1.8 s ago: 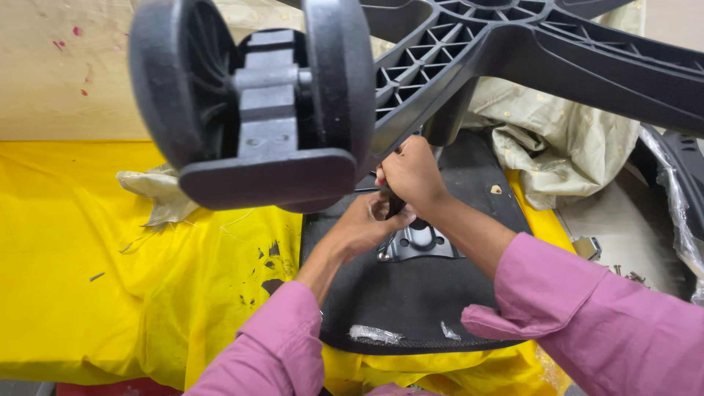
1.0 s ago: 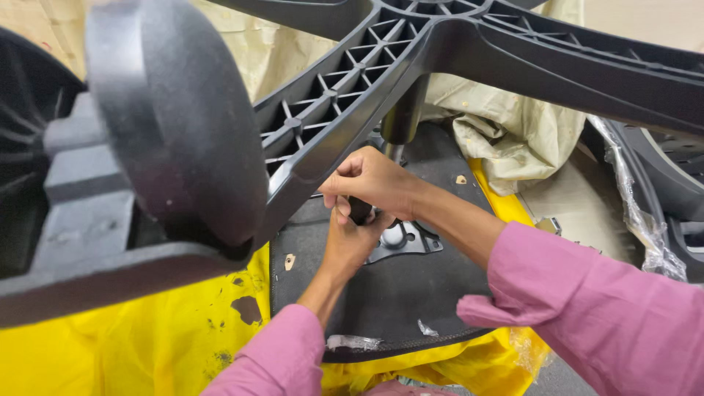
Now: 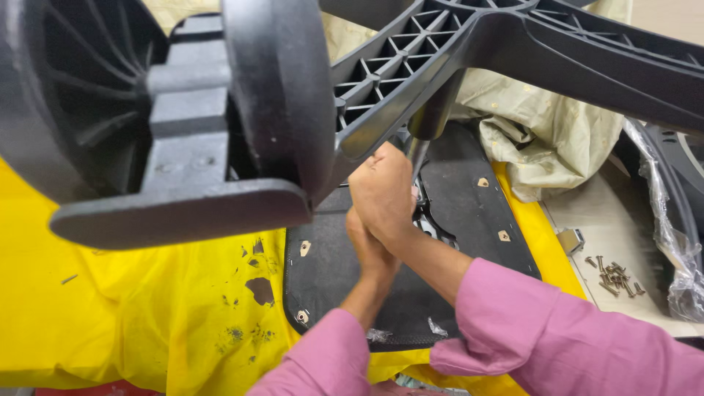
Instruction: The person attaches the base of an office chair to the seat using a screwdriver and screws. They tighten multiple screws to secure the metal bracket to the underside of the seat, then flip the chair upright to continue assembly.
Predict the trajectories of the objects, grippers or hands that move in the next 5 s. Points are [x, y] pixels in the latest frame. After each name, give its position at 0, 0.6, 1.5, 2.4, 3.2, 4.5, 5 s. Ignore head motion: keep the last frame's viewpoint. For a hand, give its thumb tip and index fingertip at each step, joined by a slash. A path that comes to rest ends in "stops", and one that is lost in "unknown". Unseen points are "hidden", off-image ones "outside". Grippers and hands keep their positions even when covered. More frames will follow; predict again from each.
black-handled screwdriver: hidden hidden [366, 230] [372, 210] [381, 208] stops
left hand: [412, 200]/[394, 186] [403, 221]/[389, 211] [406, 230]/[392, 215] [404, 212]/[387, 205] [417, 220]/[413, 208] [412, 211]/[399, 214] [406, 222]/[400, 214]
right hand: [357, 154]/[359, 167] [362, 165]/[349, 189] [330, 175]/[329, 196] [324, 175]/[332, 198] [365, 166]/[378, 151] [339, 183]/[343, 190] [340, 187]/[359, 192]

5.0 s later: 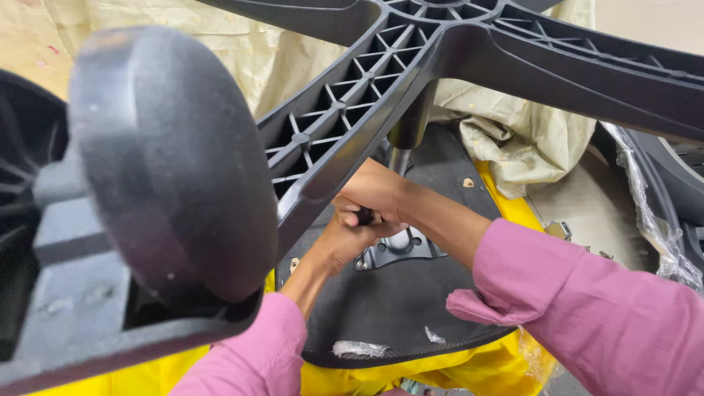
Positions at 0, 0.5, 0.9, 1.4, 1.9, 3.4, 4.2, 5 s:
black-handled screwdriver: [364, 216] [362, 213] [364, 215] [353, 218] hidden hidden [355, 218] [359, 236]
left hand: [393, 225]/[387, 216] [394, 216]/[386, 210] [394, 226]/[387, 221] [384, 216]/[382, 212] [394, 216]/[374, 201] [389, 206]/[373, 196] [394, 226]/[368, 232] [373, 225]/[371, 219]
right hand: [323, 194]/[343, 197] [329, 179]/[344, 179] [334, 194]/[341, 188] [328, 185]/[335, 188] [325, 172]/[329, 180] [331, 170]/[330, 181] [325, 209]/[332, 216] [331, 206]/[344, 210]

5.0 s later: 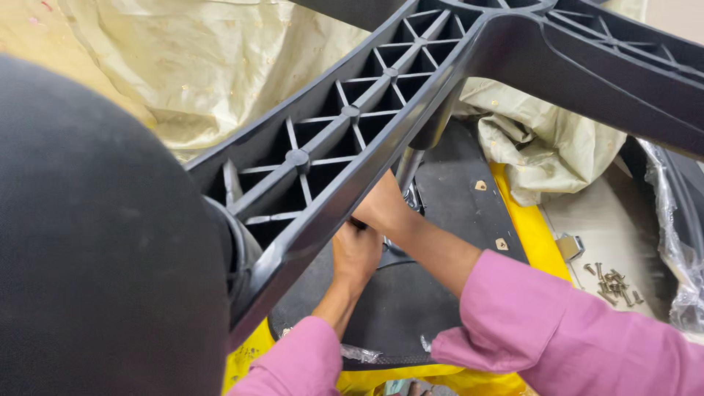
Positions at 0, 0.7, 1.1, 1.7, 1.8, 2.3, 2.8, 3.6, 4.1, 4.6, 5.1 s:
black-handled screwdriver: [359, 224] [368, 205] [373, 209] [381, 216] [377, 222] [372, 212] [365, 221] [360, 224] [357, 226] [358, 200] [358, 222]
left hand: [374, 214]/[372, 209] [382, 194]/[371, 200] [400, 215]/[391, 193] [389, 207]/[378, 215] [387, 210]/[380, 219] [396, 208]/[385, 196] [383, 199]/[376, 210] [370, 205]/[376, 201] [380, 211]/[370, 221] [382, 209]/[378, 210] [374, 206]/[369, 211]
right hand: [332, 191]/[346, 196] [328, 186]/[339, 192] [345, 162]/[360, 156] [334, 188]/[343, 200] [332, 198]/[348, 206] [370, 140]/[359, 160] [328, 188]/[348, 197] [364, 143]/[343, 168] [330, 154]/[314, 205] [313, 173]/[319, 209] [305, 181]/[302, 211]

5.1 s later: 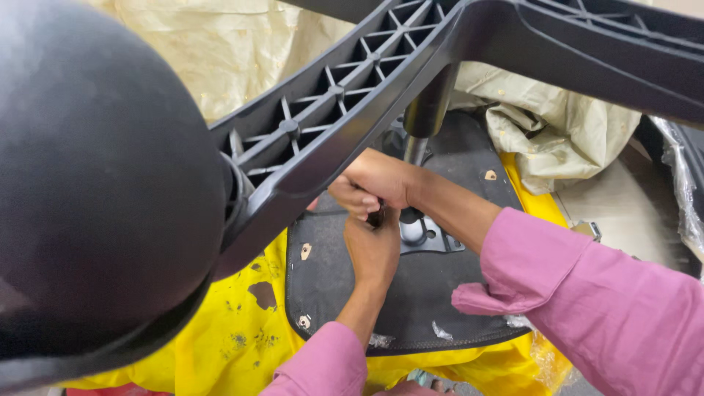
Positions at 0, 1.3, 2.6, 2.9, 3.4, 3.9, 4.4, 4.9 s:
black-handled screwdriver: [375, 215] [380, 209] [466, 258] [467, 259] [476, 264] [481, 251] [501, 224] [485, 249]
black office chair seat with wheeled base: [415, 152] [415, 152] [415, 152] [415, 152] [415, 152] [415, 152] [411, 164] [404, 163]
left hand: [391, 199]/[387, 204] [402, 205]/[399, 217] [419, 168]/[425, 167] [426, 169]/[430, 172] [416, 191]/[420, 191] [385, 264]/[363, 244] [389, 260]/[366, 234] [365, 252]/[355, 223]
right hand: [323, 175]/[320, 205] [355, 130]/[351, 172] [440, 168]/[454, 200] [446, 171]/[460, 202] [459, 190]/[459, 209] [488, 270]/[498, 261] [494, 249]/[514, 259] [472, 266]/[495, 282]

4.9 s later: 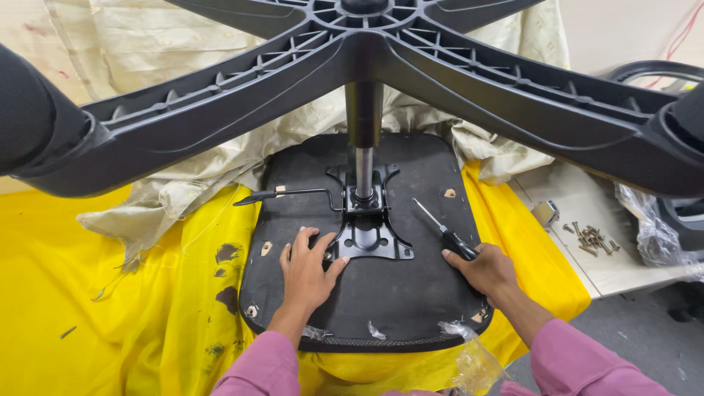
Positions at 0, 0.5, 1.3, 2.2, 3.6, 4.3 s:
black-handled screwdriver: [450, 238] [447, 249] [429, 228] [410, 160] [458, 222] [466, 224]
black office chair seat with wheeled base: [364, 172] [378, 168] [394, 224] [353, 183] [395, 192] [451, 187]
left hand: [345, 260]/[332, 236] [340, 255]/[326, 229] [362, 306]/[313, 319] [352, 310]/[329, 349] [404, 130]/[320, 117] [504, 97]/[486, 81]
right hand: [442, 255]/[465, 266] [445, 268]/[468, 279] [437, 246]/[454, 238] [420, 179]/[432, 172] [464, 239]/[481, 234] [473, 238]/[488, 236]

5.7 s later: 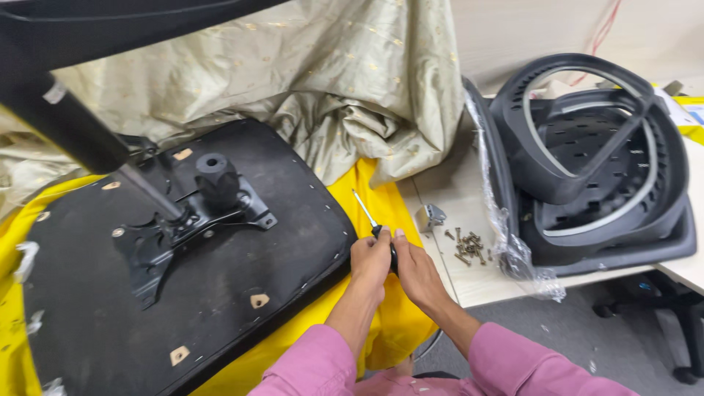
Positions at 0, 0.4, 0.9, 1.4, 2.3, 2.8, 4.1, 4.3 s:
black-handled screwdriver: [377, 230] [406, 226] [412, 232] [405, 224] [397, 206] [274, 229] [239, 234] [237, 232]
metal screw: hidden hidden hidden hidden [424, 204] [298, 223] [257, 231] [256, 230]
left hand: [390, 227]/[391, 246] [420, 225]/[420, 235] [427, 235]/[424, 244] [422, 226]/[418, 237] [418, 208]/[413, 212] [296, 233]/[294, 230] [250, 235]/[242, 241] [250, 236]/[242, 240]
right hand: [399, 232]/[390, 253] [444, 253]/[456, 248] [455, 241]/[464, 232] [464, 240]/[471, 233] [426, 207]/[426, 199] [301, 224]/[300, 221] [265, 234]/[264, 225] [263, 232]/[268, 220]

